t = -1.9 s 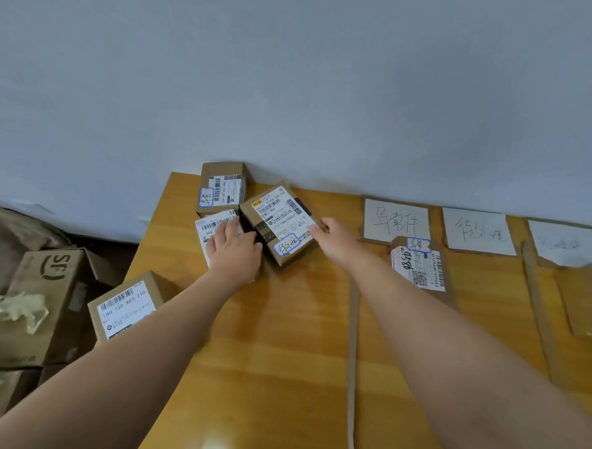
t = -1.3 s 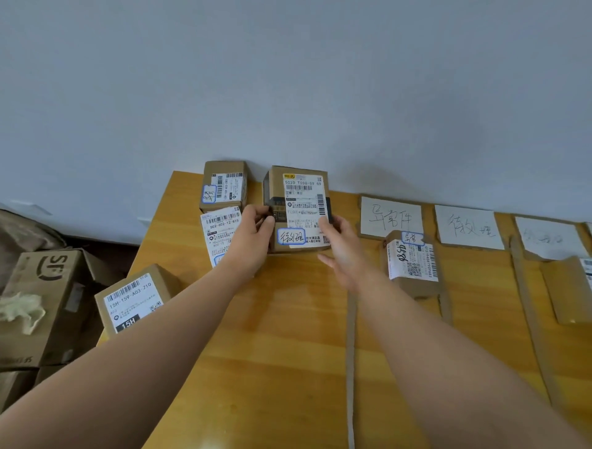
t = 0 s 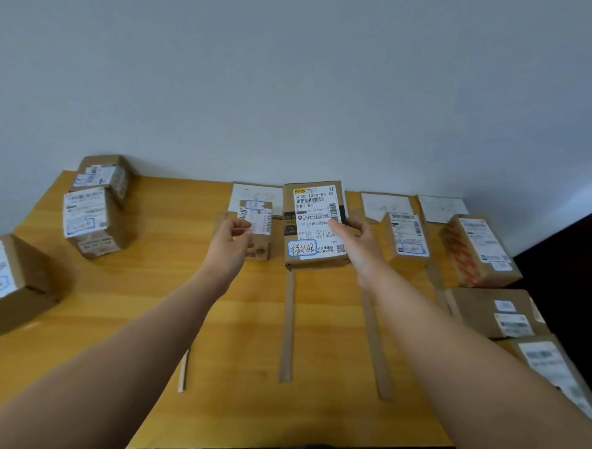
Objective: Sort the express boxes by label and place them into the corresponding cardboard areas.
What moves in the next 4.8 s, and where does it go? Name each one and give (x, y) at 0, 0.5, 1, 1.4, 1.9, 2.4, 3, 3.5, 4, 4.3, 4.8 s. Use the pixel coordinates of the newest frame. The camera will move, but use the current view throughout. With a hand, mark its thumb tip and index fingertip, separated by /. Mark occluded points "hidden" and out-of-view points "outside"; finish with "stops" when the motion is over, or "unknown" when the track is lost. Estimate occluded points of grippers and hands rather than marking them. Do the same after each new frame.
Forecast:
cardboard box with black tape: (315, 223) (331, 242) (328, 249) (326, 241) (329, 236) stops
tall box with full white label: (93, 220) (93, 220) (93, 220) (93, 220) (93, 220) (93, 220) (93, 220) (99, 216) (97, 207) (88, 180) (90, 184)
left hand: (247, 230)/(250, 225) (279, 232)/(281, 227) (292, 231)/(295, 226) (287, 222)/(288, 217) (282, 221)/(284, 216) (213, 238)/(213, 228) (49, 250)/(52, 231) (37, 234)/(44, 222) (37, 206)/(45, 210) (48, 188)/(57, 179) (47, 198)/(49, 174)
right hand: (328, 222)/(341, 221) (347, 237)/(356, 239) (342, 242)/(350, 240) (343, 232)/(347, 232) (355, 223)/(365, 219) (307, 229)/(307, 220) (124, 235)/(145, 223) (57, 237)/(122, 209) (55, 233)/(110, 205) (42, 218)/(98, 182) (45, 232)/(103, 188)

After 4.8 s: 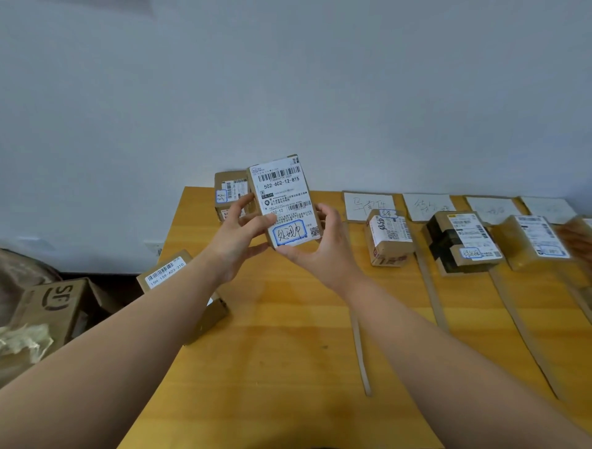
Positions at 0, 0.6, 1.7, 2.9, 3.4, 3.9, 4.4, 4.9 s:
tall box with full white label: (285, 202) (369, 213) (545, 271) (575, 302) (569, 296) stops
left hand: (276, 218)/(259, 195) (362, 227)/(343, 200) (547, 281)/(517, 257) (569, 284)/(541, 277) (570, 280)/(543, 273) (559, 275)/(545, 267) (470, 265)/(462, 255) (322, 233)/(304, 223)
right hand: (280, 249)/(314, 206) (404, 229)/(395, 217) (580, 266)/(561, 267) (591, 286)/(583, 290) (585, 279)/(576, 283) outside (516, 254)/(504, 249) (383, 222)/(375, 219)

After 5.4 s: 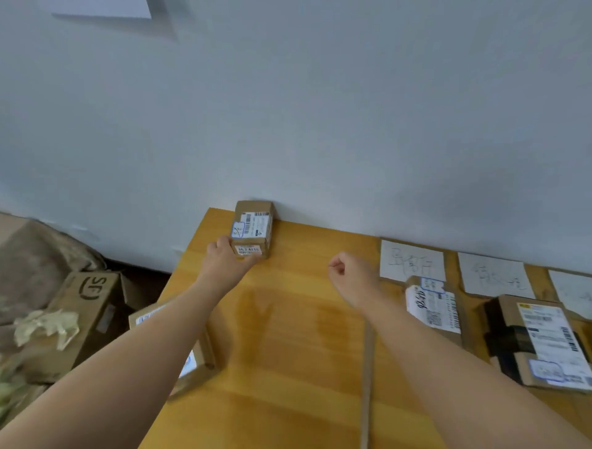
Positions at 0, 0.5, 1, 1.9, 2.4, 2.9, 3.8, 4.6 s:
small flat cardboard box: (253, 228) (254, 221) (284, 235) (453, 330) (468, 361) (442, 404) (433, 384) (437, 385)
left hand: (260, 252)/(228, 236) (269, 233)/(229, 232) (273, 262)/(260, 217) (426, 344)/(389, 294) (428, 362)/(411, 329) (409, 398)/(399, 376) (380, 356)/(378, 355) (294, 351)/(294, 334)
right hand: (332, 267)/(327, 266) (302, 246)/(301, 246) (310, 224)/(324, 227) (492, 334)/(497, 309) (512, 365)/(515, 336) (465, 405)/(471, 383) (448, 369)/(463, 378) (382, 370)/(386, 351)

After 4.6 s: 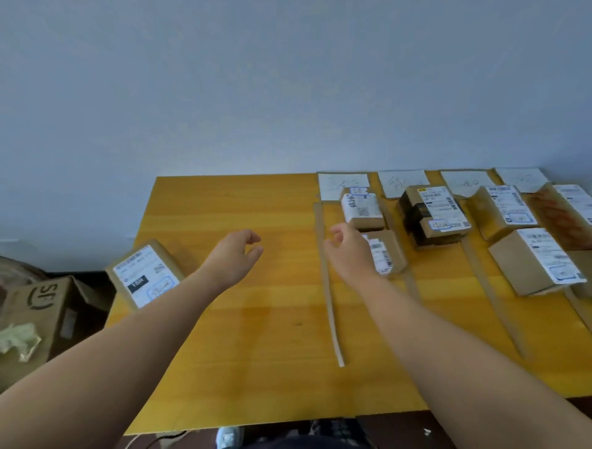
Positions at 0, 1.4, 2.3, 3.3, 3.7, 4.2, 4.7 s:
cardboard box with 15H label: (148, 276) (197, 272) (179, 213) (420, 243) (475, 273) (472, 286) (467, 283)
left hand: (261, 243)/(259, 237) (183, 280)/(180, 264) (166, 230)/(153, 213) (405, 253)/(378, 243) (461, 279)/(433, 273) (439, 271)/(428, 272) (439, 275)/(422, 268)
right hand: (328, 239)/(329, 229) (229, 279)/(229, 286) (257, 243)/(255, 242) (471, 258)/(459, 259) (491, 266)/(482, 267) (484, 274)/(482, 278) (480, 271)/(477, 274)

